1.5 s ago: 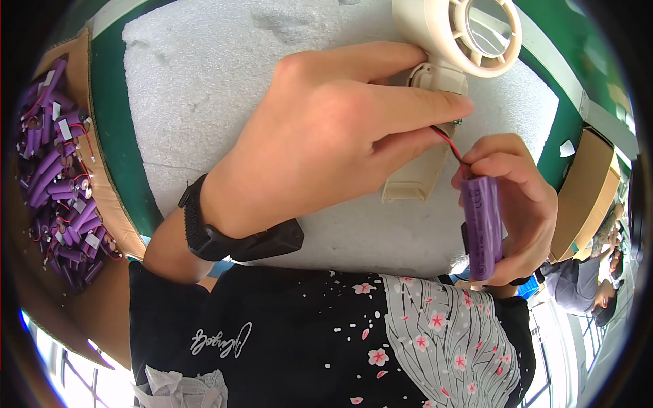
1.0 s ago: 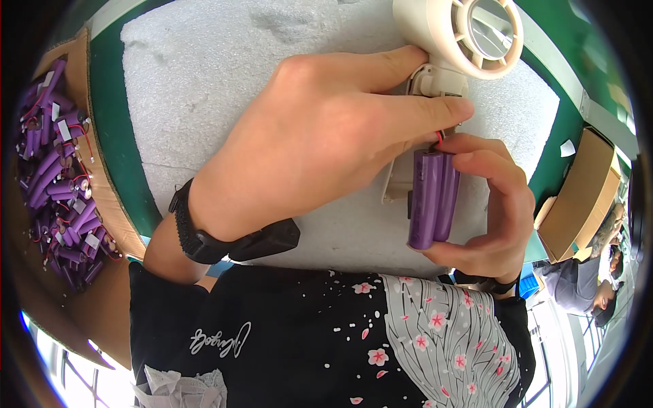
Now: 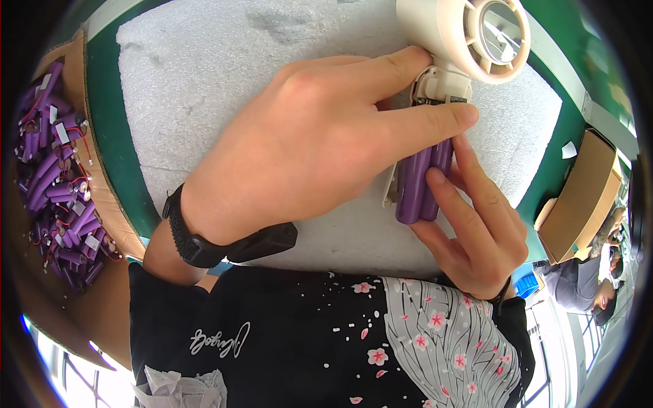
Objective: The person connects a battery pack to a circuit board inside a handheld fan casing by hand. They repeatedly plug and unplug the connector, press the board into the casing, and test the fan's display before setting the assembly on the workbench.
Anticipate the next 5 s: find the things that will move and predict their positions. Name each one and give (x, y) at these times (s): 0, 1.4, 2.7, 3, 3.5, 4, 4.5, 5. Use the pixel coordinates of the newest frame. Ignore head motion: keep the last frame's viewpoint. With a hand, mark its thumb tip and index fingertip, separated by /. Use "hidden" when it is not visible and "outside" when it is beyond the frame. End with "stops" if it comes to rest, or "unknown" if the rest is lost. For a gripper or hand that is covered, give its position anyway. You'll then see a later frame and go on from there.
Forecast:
cream handheld fan casing: (446, 86) (446, 79) (447, 81) (494, 20) hidden hidden hidden hidden
purple battery pack: (423, 180) (423, 166) (417, 163) (467, 71) hidden hidden hidden hidden
purple battery pack: hidden hidden hidden hidden hidden hidden (63, 150) outside
left hand: (387, 130)/(463, 112) (407, 150)/(464, 108) (410, 146)/(466, 92) (424, 106)/(465, 43) outside (105, 130)/(82, 123) unknown
right hand: (411, 219)/(435, 168) (403, 199)/(442, 182) (401, 171)/(424, 122) (447, 96)/(493, 46) outside outside outside unknown

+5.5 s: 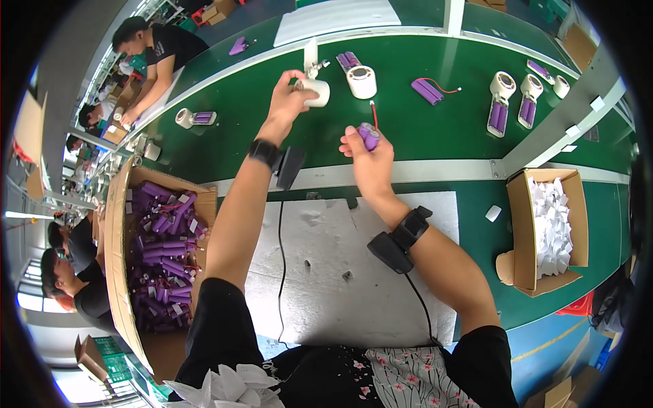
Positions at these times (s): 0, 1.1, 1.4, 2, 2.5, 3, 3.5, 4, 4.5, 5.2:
cream handheld fan casing: (313, 81) (385, 229) (382, 227) (380, 229) (381, 229) (375, 225) (371, 222) (380, 226) stops
purple battery pack: (367, 138) (423, 233) (418, 245) (403, 270) (404, 272) (407, 271) (406, 265) (419, 251) (417, 250) (422, 247)
small green circuit board: (324, 64) (374, 246) (369, 254) (369, 255) (373, 242) (380, 242) (386, 242) (393, 242) stops
left hand: (316, 92)/(308, 79) (376, 255)/(378, 240) (371, 262)/(377, 247) (369, 267)/(373, 249) (364, 263)/(375, 257) (377, 258)/(384, 236) (378, 257)/(383, 218) (382, 255)/(380, 230) (379, 252)/(375, 245) (382, 261)/(379, 254)
right hand: (346, 126)/(348, 134) (394, 249)/(408, 229) (395, 248)/(404, 230) (386, 263)/(388, 254) (391, 266)/(389, 256) (398, 261)/(390, 251) (395, 254)/(385, 237) (396, 249)/(400, 234) stops

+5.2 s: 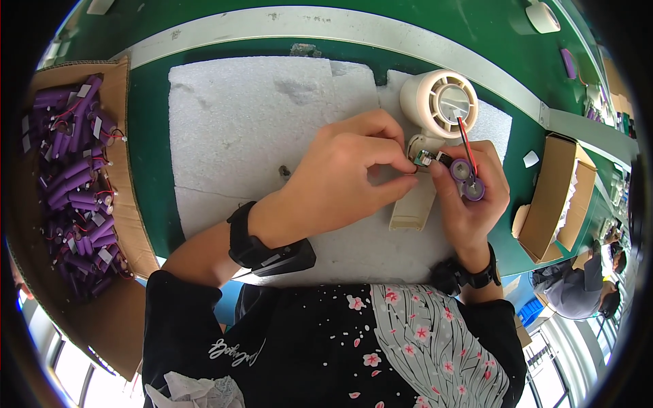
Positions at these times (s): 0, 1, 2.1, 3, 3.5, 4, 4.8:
cream handheld fan casing: (430, 141) (429, 142) (428, 141) (429, 144) (421, 129) stops
purple battery pack: (467, 180) (452, 192) (456, 194) (484, 187) (477, 198) (459, 203) (461, 203)
small green circuit board: (430, 158) (420, 166) (422, 161) (426, 174) (426, 157) stops
left hand: (403, 181)/(403, 170) (408, 180)/(430, 148) (416, 169)/(436, 145) (404, 176)/(436, 167) (399, 160)/(429, 147) (401, 166)/(433, 149) (406, 170)/(435, 149)
right hand: (428, 165)/(443, 149) (433, 179)/(439, 159) (431, 180)/(441, 156) (466, 185)/(473, 167) (442, 184)/(449, 180) (429, 185)/(431, 175) (429, 190)/(430, 182)

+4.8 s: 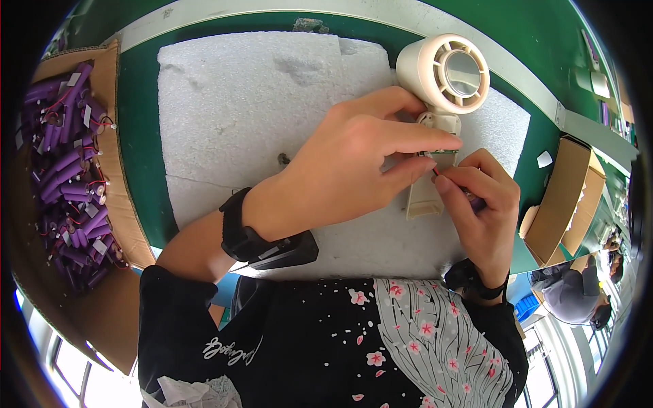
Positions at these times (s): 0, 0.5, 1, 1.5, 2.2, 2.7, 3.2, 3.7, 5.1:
cream handheld fan casing: (440, 120) (440, 120) (441, 120) (437, 139) (440, 143) (439, 136) (427, 112) (424, 112) (429, 109)
purple battery pack: (474, 202) (462, 204) (466, 205) (470, 200) (469, 199) (469, 187) (456, 180) (455, 161) (460, 162)
small green circuit board: (438, 153) (439, 151) (439, 153) hidden hidden hidden (418, 140) stops
left hand: (419, 163)/(453, 143) (424, 159)/(454, 142) (412, 156)/(453, 141) (406, 172)/(449, 165) (406, 175)/(447, 170) (407, 164)/(442, 161) (395, 146)/(437, 132) (391, 143)/(432, 131) (391, 140)/(436, 130)
right hand: (441, 185)/(443, 177) (430, 188)/(433, 178) (435, 186)/(438, 174) (433, 183)/(455, 152) (432, 182)/(450, 151) (431, 172)/(449, 146) (445, 190)/(453, 166) (462, 185)/(469, 172) (473, 185)/(476, 180)

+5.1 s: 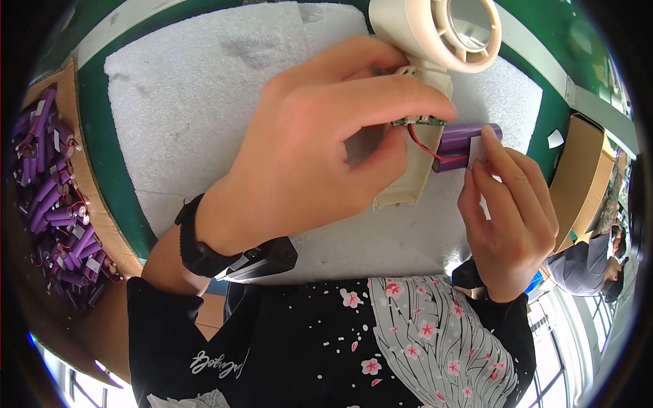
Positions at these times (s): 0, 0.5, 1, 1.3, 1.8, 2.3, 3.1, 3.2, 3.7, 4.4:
purple battery pack: (466, 146) (470, 148) (470, 151) (479, 152) (460, 145) (456, 205) (447, 217) (431, 207) (409, 177) (414, 169)
small green circuit board: (418, 121) (421, 121) (425, 123) (427, 119) (414, 108) (413, 109) (431, 115) (433, 115) hidden hidden
left hand: (380, 124)/(437, 110) (383, 124)/(444, 117) (378, 128)/(443, 118) (380, 120)/(439, 110) (373, 117)/(432, 103) (379, 114)/(437, 97) (386, 119)/(439, 95) (386, 118)/(437, 96) (385, 115)/(435, 97) (406, 122)/(462, 103)
right hand: (481, 172)/(485, 167) (488, 171)/(491, 164) (486, 177)/(494, 167) (512, 168)/(519, 161) (456, 170)/(469, 121) (455, 246)/(449, 140) (434, 271)/(449, 150) (420, 258)/(437, 145) (401, 210)/(419, 138) (406, 202)/(428, 153)

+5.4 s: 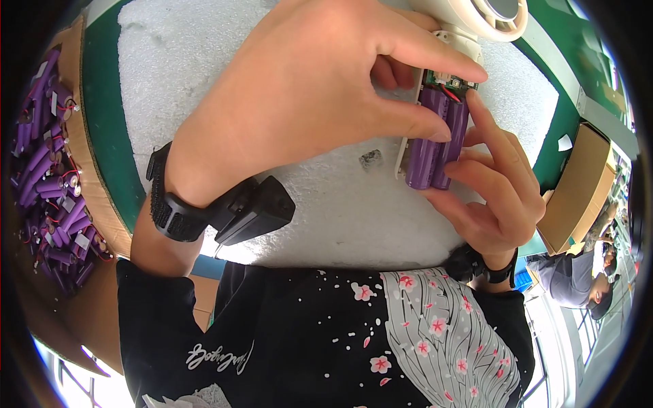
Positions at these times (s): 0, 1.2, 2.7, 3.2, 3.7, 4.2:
cream handheld fan casing: (455, 56) (457, 54) (467, 40) (462, 34) (461, 51) (449, 63)
purple battery pack: (437, 139) (442, 135) (453, 97) (446, 106) (447, 126) (430, 140)
small green circuit board: (450, 82) (451, 79) (464, 41) (456, 48) (455, 71) (444, 93)
left hand: (430, 124)/(486, 69) (440, 127)/(482, 69) (461, 98)/(480, 34) (450, 104)/(505, 49) (424, 116)/(458, 64) (413, 132)/(464, 84)
right hand: (421, 181)/(456, 163) (428, 170)/(472, 159) (441, 139)/(485, 69) (438, 149)/(474, 64) (440, 149)/(475, 63) (425, 165)/(445, 116)

